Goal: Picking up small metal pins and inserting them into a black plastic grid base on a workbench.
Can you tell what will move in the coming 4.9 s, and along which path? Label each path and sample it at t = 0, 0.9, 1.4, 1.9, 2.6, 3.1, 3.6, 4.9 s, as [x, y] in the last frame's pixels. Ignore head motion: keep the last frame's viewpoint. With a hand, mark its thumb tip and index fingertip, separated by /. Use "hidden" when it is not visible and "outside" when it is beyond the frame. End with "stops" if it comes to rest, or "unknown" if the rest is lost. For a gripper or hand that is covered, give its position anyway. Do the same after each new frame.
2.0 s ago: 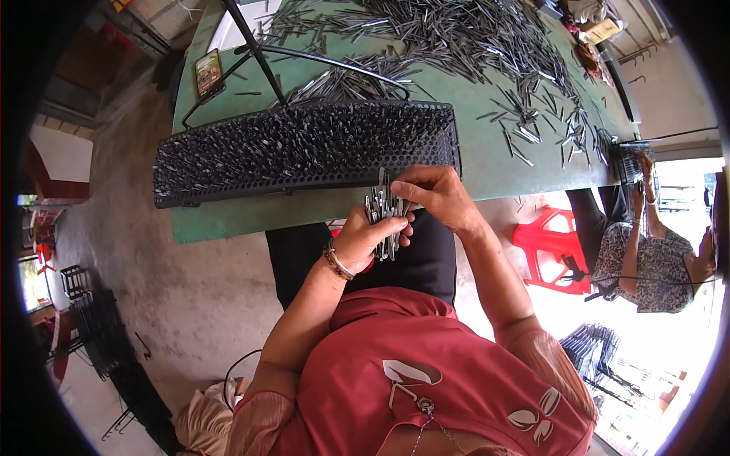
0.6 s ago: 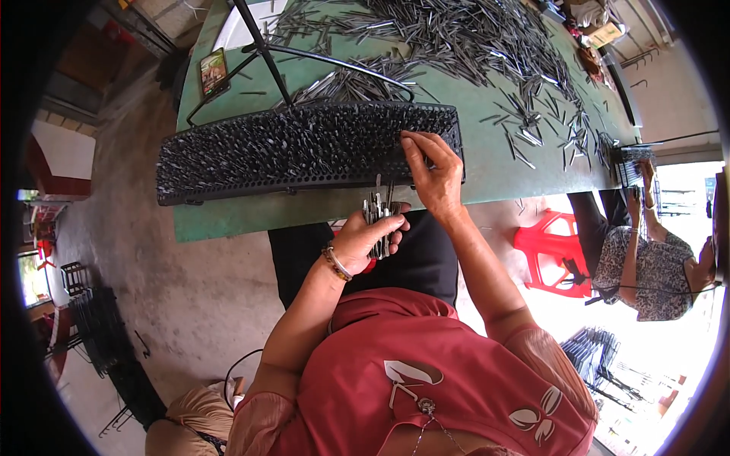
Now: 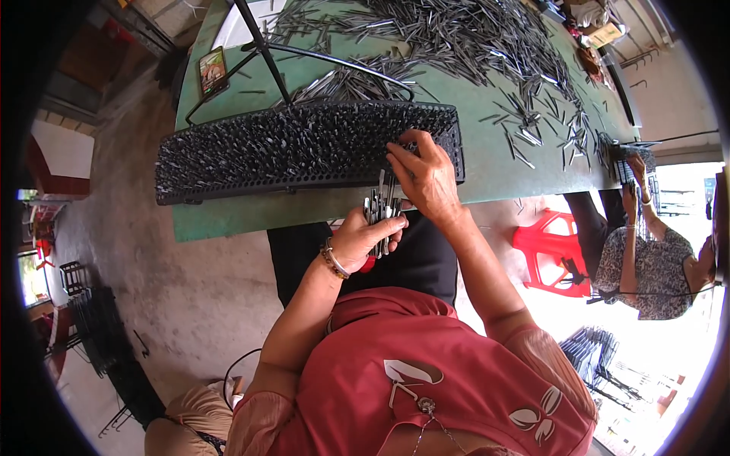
left hand: [401, 222]/[409, 210] [404, 221]/[412, 206] [405, 223]/[414, 210] [405, 224]/[414, 215] [406, 227]/[416, 218] [391, 216]/[400, 212] [386, 214]/[391, 204] [392, 213]/[398, 206]
right hand: [397, 158]/[395, 144] [413, 147]/[413, 136] [413, 154]/[410, 141] [410, 158]/[408, 145] [412, 149]/[410, 144] [392, 150]/[393, 136] [386, 160]/[389, 145] [404, 152]/[408, 143]

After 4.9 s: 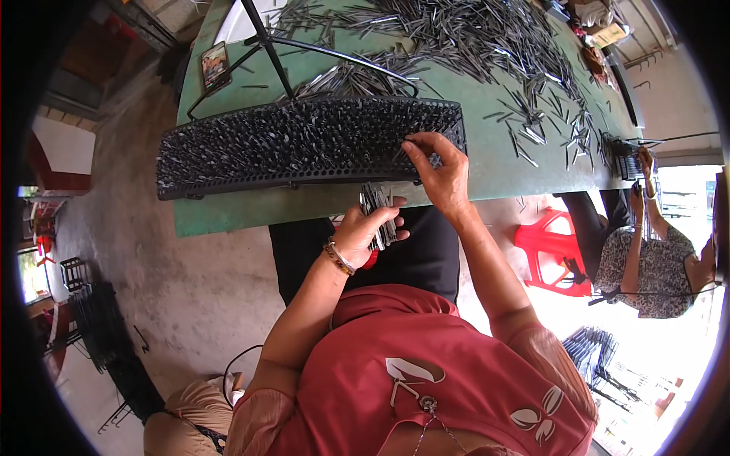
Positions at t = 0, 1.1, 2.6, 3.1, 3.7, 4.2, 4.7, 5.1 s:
right hand: [408, 148]/[412, 139] [403, 155]/[404, 144] [396, 149]/[398, 139] [391, 159]/[391, 145] [391, 166]/[383, 155] [402, 180]/[400, 171] [398, 165]/[395, 152] [398, 193]/[400, 189]

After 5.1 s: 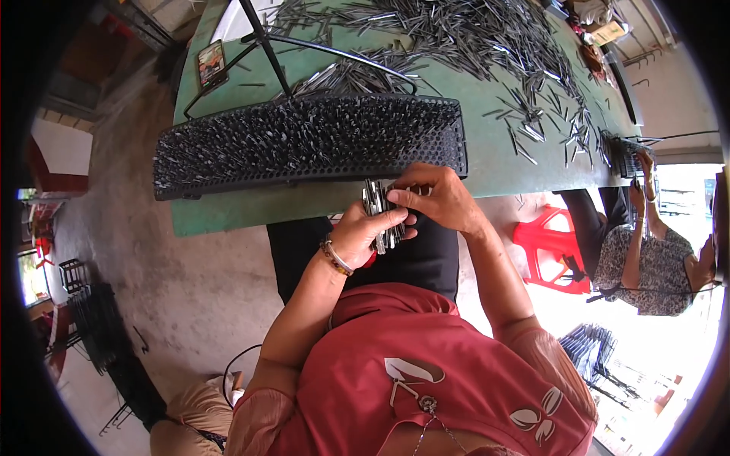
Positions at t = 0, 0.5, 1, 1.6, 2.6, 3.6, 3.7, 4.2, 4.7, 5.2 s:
bundle of metal pins: [382, 212] [394, 207] [398, 205] [405, 210] [409, 209] [405, 211] [402, 210] [399, 212] stops
left hand: [401, 211]/[406, 199] [415, 200]/[419, 193] [420, 196]/[422, 193] [424, 207]/[427, 200] [429, 207]/[430, 203] [427, 205]/[431, 202] [426, 203]/[430, 200] [418, 201]/[423, 199] [421, 209]/[427, 204] [420, 210]/[426, 206]
right hand: [396, 192]/[399, 187] [427, 178]/[419, 176] [438, 172]/[432, 169] [446, 126]/[444, 118] [436, 143]/[434, 130] [435, 182]/[430, 183] [436, 176]/[430, 177] [435, 138]/[434, 132] stops

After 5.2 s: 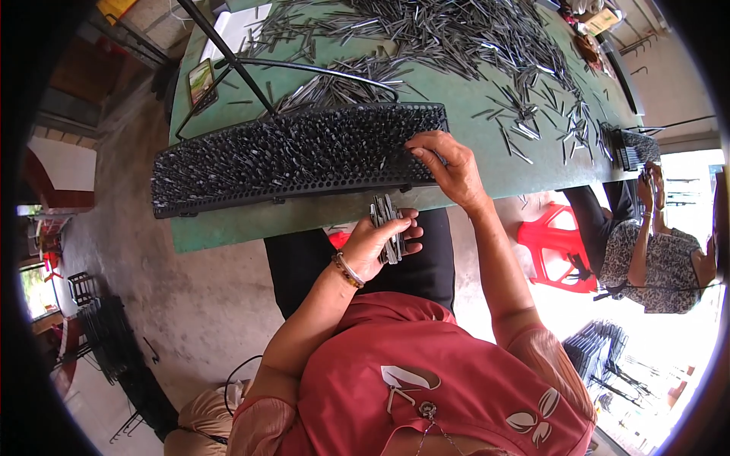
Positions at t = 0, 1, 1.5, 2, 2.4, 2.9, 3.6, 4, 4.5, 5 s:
bundle of metal pins: [387, 227] [387, 224] [383, 223] [381, 224] [375, 219] [377, 216] [375, 216] [382, 223] [384, 227] [390, 227]
small pinch of metal pins: hidden hidden hidden hidden [403, 187] [403, 195] [402, 202] [404, 163] hidden hidden
left hand: [407, 219]/[413, 215] [404, 219]/[413, 210] [402, 215]/[410, 210] [400, 215]/[408, 211] [390, 204]/[396, 205] [398, 211]/[400, 213] [393, 210]/[398, 215] [397, 216]/[409, 213] [399, 219]/[410, 215] [408, 222]/[420, 215]
right hand: [418, 151]/[414, 144] [402, 191]/[403, 186] [416, 162]/[416, 165] [410, 147]/[415, 144] [408, 161]/[409, 166] [402, 177]/[408, 177] [404, 185]/[407, 181] [403, 153]/[406, 145] [397, 168]/[394, 153] [402, 190]/[405, 198]

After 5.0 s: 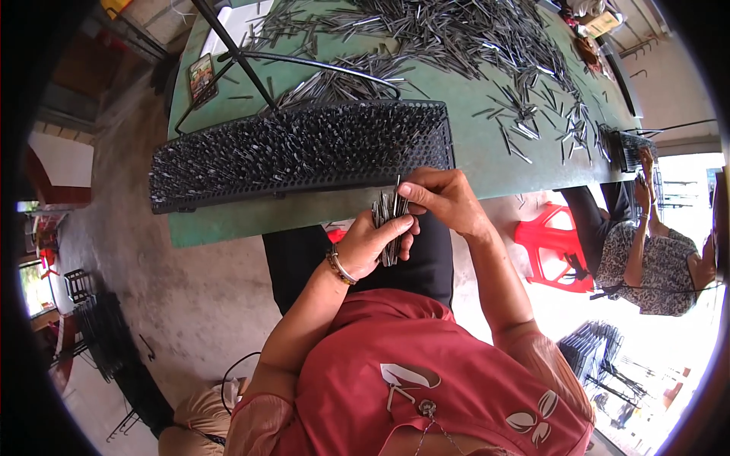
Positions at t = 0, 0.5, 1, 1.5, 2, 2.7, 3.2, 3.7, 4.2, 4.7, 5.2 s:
bundle of metal pins: [390, 223] [397, 221] [407, 218] [406, 220] [408, 223] [409, 227] [406, 226] [407, 223] [404, 217] [411, 206] [417, 200]
left hand: [408, 219]/[420, 212] [419, 216]/[426, 208] [427, 213]/[433, 209] [426, 216]/[432, 212] [432, 223]/[438, 217] [425, 227]/[436, 220] [423, 226]/[434, 219] [424, 225]/[436, 219] [419, 215]/[432, 208] [427, 199]/[439, 193] [436, 195]/[445, 195]
right hand: [403, 187]/[406, 195] [432, 160]/[430, 163] [433, 128]/[433, 119] [428, 134]/[427, 123] [422, 134]/[420, 123] [424, 139]/[426, 134] [426, 142]/[425, 135] [426, 137]/[426, 129] [431, 137]/[435, 131] [433, 171]/[430, 169] [463, 128]/[463, 122]

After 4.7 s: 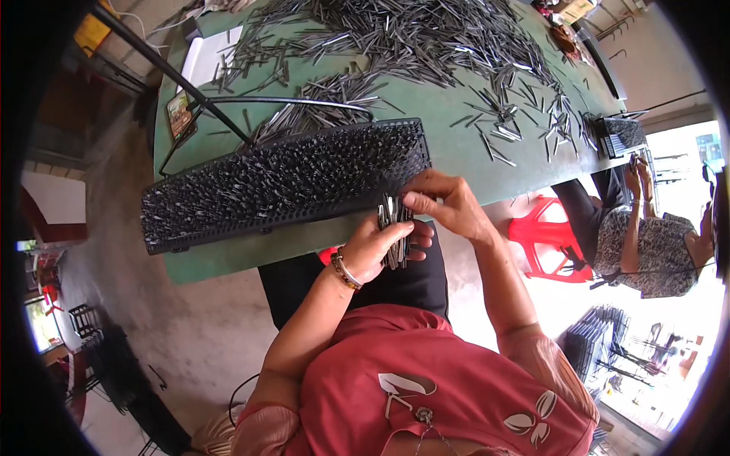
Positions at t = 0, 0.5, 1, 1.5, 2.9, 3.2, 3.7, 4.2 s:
bundle of metal pins: [395, 230] [401, 222] [402, 235] [415, 242] [407, 236] [406, 237] [407, 236] [414, 229]
left hand: [410, 222]/[422, 214] [420, 215]/[429, 213] [414, 229]/[426, 227] [432, 241]/[441, 240] [426, 229]/[434, 230] [426, 230]/[434, 231] [426, 231]/[435, 230] [431, 221]/[442, 218]
right hand: [413, 194]/[411, 191] [440, 145]/[440, 139] [420, 155]/[422, 144] [426, 197]/[421, 202] [428, 145]/[427, 136] [426, 146]/[424, 138] [420, 149]/[417, 140] [420, 192]/[418, 201]

